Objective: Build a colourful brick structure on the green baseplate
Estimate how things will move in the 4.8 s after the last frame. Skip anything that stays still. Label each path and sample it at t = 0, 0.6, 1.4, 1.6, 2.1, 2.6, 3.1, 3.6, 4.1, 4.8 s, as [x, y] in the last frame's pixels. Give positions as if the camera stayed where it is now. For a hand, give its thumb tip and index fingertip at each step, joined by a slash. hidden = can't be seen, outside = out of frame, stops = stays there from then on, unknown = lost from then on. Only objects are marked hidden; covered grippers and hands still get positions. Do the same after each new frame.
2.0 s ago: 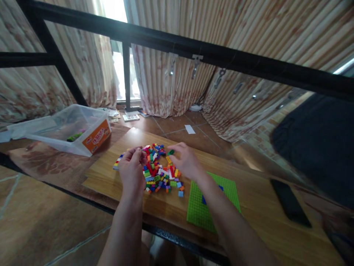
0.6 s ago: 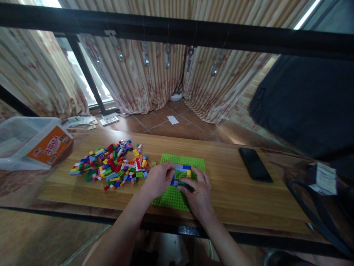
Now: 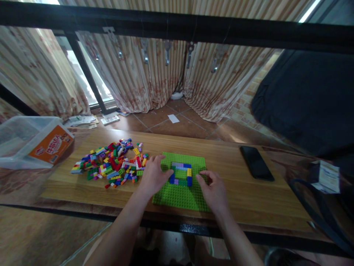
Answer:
left hand: [171, 171]/[166, 158] [179, 180]/[168, 160] [178, 180]/[168, 160] [173, 169]/[167, 158] [163, 162]/[161, 153] [142, 162]/[146, 159] [138, 161]/[141, 159] [145, 165]/[147, 165] [147, 165]/[149, 164] [138, 164]/[141, 167]
right hand: [198, 176]/[199, 175] [187, 180]/[192, 179] [187, 178]/[191, 179] [204, 169]/[200, 173] [185, 183]/[189, 165] [190, 187]/[191, 164] [199, 175]/[200, 176] [194, 178]/[196, 182] [200, 172]/[200, 180] [193, 175]/[196, 181]

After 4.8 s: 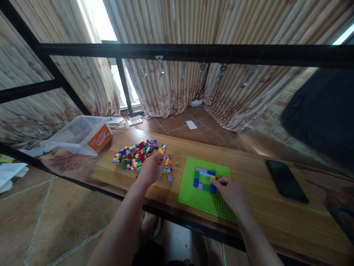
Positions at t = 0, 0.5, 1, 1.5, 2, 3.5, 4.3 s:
long red brick: hidden hidden hidden hidden [193, 163] [200, 171] [202, 181]
left hand: [164, 162]/[166, 164] [158, 168]/[162, 172] [157, 164]/[161, 160] [163, 163]/[165, 156] [193, 165]/[196, 161] [200, 169]/[200, 177] [196, 178]/[198, 178]
right hand: [212, 179]/[215, 186] [216, 176]/[217, 186] [215, 177]/[218, 186] [216, 177]/[217, 185] [199, 175]/[198, 167] [202, 174]/[199, 170] [207, 183]/[204, 182]

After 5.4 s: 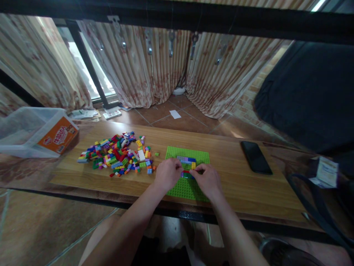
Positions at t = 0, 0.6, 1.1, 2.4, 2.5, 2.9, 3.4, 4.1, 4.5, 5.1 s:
multicoloured block of joined bricks: [83, 157] [83, 157] [83, 157] [83, 157] [83, 157] [83, 157] [83, 157] [90, 150] [94, 148] [144, 142]
left hand: [180, 168]/[181, 171] [179, 169]/[180, 170] [175, 160]/[178, 163] [174, 163]/[175, 160] [170, 161]/[171, 158] [150, 153]/[151, 153] [130, 151]/[128, 147] [101, 151]/[91, 149] [96, 152]/[95, 148] [140, 144]/[139, 138]
right hand: [191, 170]/[194, 173] [191, 171]/[193, 172] [202, 161]/[200, 166] [194, 164]/[196, 161] [194, 164]/[196, 162] [195, 164]/[196, 164] [193, 165]/[195, 165] [194, 164]/[194, 164] [197, 161]/[196, 161] [195, 155]/[193, 155]

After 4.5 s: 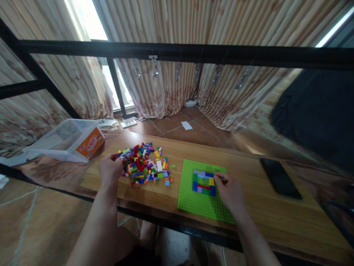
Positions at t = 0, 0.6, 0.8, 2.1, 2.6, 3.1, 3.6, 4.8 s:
multicoloured block of joined bricks: [119, 156] [168, 154] [189, 166] [168, 166] [153, 163] [153, 159] [153, 157] hidden
left hand: [121, 160]/[120, 156] [164, 156]/[162, 150] [182, 165]/[185, 162] [164, 158]/[167, 170] [147, 149]/[151, 163] [147, 152]/[150, 159] [144, 150]/[150, 157] [128, 148]/[132, 148]
right hand: [216, 176]/[214, 176] [215, 171]/[212, 170] [200, 174]/[199, 165] [173, 160]/[168, 165] [153, 155]/[153, 159] [150, 149]/[149, 159] [157, 148]/[154, 156] [164, 159]/[164, 159]

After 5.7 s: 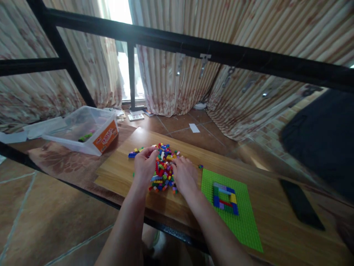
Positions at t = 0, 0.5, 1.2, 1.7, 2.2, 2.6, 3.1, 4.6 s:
light grey brick: hidden [209, 179] [244, 196] [226, 191] [226, 192] [226, 191] [227, 191] [222, 193]
left hand: [160, 150]/[161, 150] [211, 179]/[210, 179] [218, 186]/[221, 186] [220, 193]/[224, 196] [222, 195]/[224, 197] [224, 195]/[225, 199] [224, 195]/[224, 201] [212, 183]/[215, 182]
right hand: [174, 165]/[171, 164] [213, 180]/[208, 175] [249, 200]/[245, 200] [225, 198]/[229, 202] [227, 197]/[226, 199] [227, 196]/[225, 199] [229, 195]/[226, 199] [236, 207]/[224, 193]

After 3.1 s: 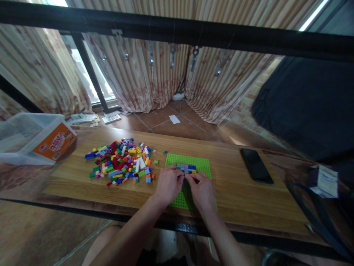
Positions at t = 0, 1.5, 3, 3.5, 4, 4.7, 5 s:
left hand: [182, 175]/[184, 181] [171, 167]/[176, 166] [178, 175]/[183, 174] [181, 174]/[184, 174] [179, 174]/[183, 170] [181, 175]/[187, 173] [181, 179]/[185, 175]
right hand: [188, 174]/[187, 179] [195, 183]/[185, 174] [197, 185]/[185, 174] [200, 185]/[186, 174] [193, 171]/[196, 168] [191, 171]/[193, 170] [190, 170]/[192, 170]

